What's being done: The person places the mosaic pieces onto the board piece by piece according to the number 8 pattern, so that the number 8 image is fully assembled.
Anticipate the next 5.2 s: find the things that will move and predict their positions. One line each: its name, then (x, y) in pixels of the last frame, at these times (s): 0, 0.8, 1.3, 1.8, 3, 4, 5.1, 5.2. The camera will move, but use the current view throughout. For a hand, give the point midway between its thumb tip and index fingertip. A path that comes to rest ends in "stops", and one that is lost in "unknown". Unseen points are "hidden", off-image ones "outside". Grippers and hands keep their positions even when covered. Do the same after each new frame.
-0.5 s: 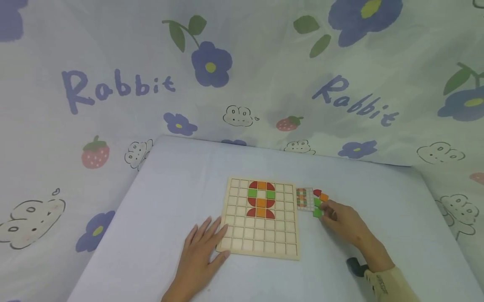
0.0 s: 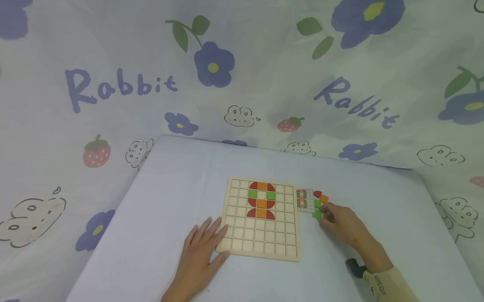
green square mosaic tile: (318, 215) (319, 215) (319, 215) (305, 218) (272, 223) stops
right hand: (313, 219) (315, 219) (316, 219) (301, 222) (268, 226) (264, 228) (272, 226) (275, 225)

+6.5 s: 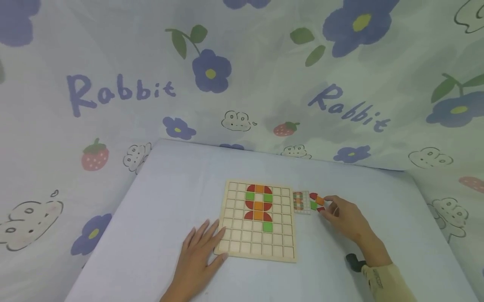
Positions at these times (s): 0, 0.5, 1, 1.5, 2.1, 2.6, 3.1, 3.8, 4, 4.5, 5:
red quarter-circle mosaic tile: (321, 210) (322, 211) (323, 211) (323, 221) (325, 225) (326, 222) (327, 223) (327, 223) (326, 226) (326, 228) (315, 226)
right hand: (316, 208) (316, 208) (316, 215) (315, 219) (317, 221) (318, 226) (319, 227) (319, 225) (321, 224) (321, 225) (311, 223)

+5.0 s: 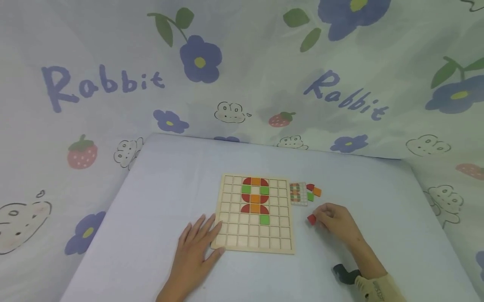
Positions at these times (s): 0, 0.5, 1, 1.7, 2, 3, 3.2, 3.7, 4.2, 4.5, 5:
red quarter-circle mosaic tile: (312, 219) (283, 226) (267, 230) stops
right hand: (308, 216) (278, 223) (263, 225) (261, 230) (260, 232) (260, 231) (260, 231) (268, 229) (280, 222) (292, 214) (309, 199)

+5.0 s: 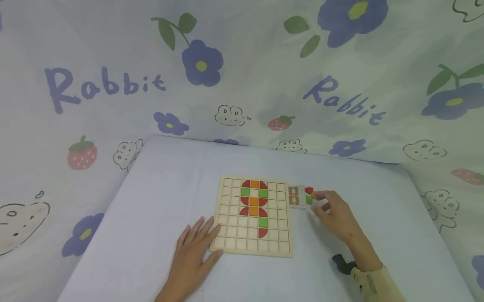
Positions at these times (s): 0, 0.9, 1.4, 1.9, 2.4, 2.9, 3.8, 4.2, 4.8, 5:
orange square mosaic tile: (314, 195) (315, 195) (315, 195) (315, 195) (317, 196) (308, 195) (265, 223) (253, 231) stops
right hand: (308, 202) (311, 198) (313, 200) (313, 201) (314, 201) (305, 200) (260, 228) (250, 236) stops

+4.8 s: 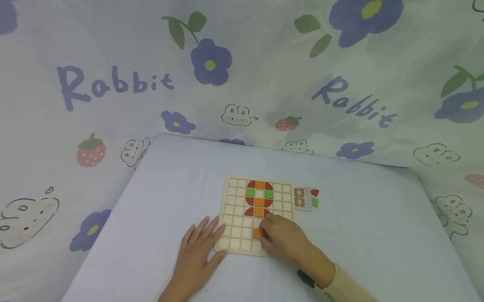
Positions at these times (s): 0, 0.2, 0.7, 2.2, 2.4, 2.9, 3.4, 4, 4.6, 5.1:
right hand: (255, 237) (255, 238) (262, 234) (311, 206) (312, 203) (313, 195) stops

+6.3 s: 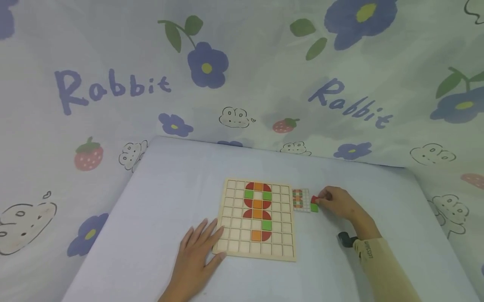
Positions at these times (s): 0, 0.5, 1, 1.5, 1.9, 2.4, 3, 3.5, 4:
red quarter-circle mosaic tile: (315, 200) (314, 200) (317, 200) (283, 216) (254, 229) (247, 232) stops
right hand: (311, 203) (312, 205) (314, 205) (280, 220) (253, 234) (246, 238) (239, 237) (251, 228) (297, 209)

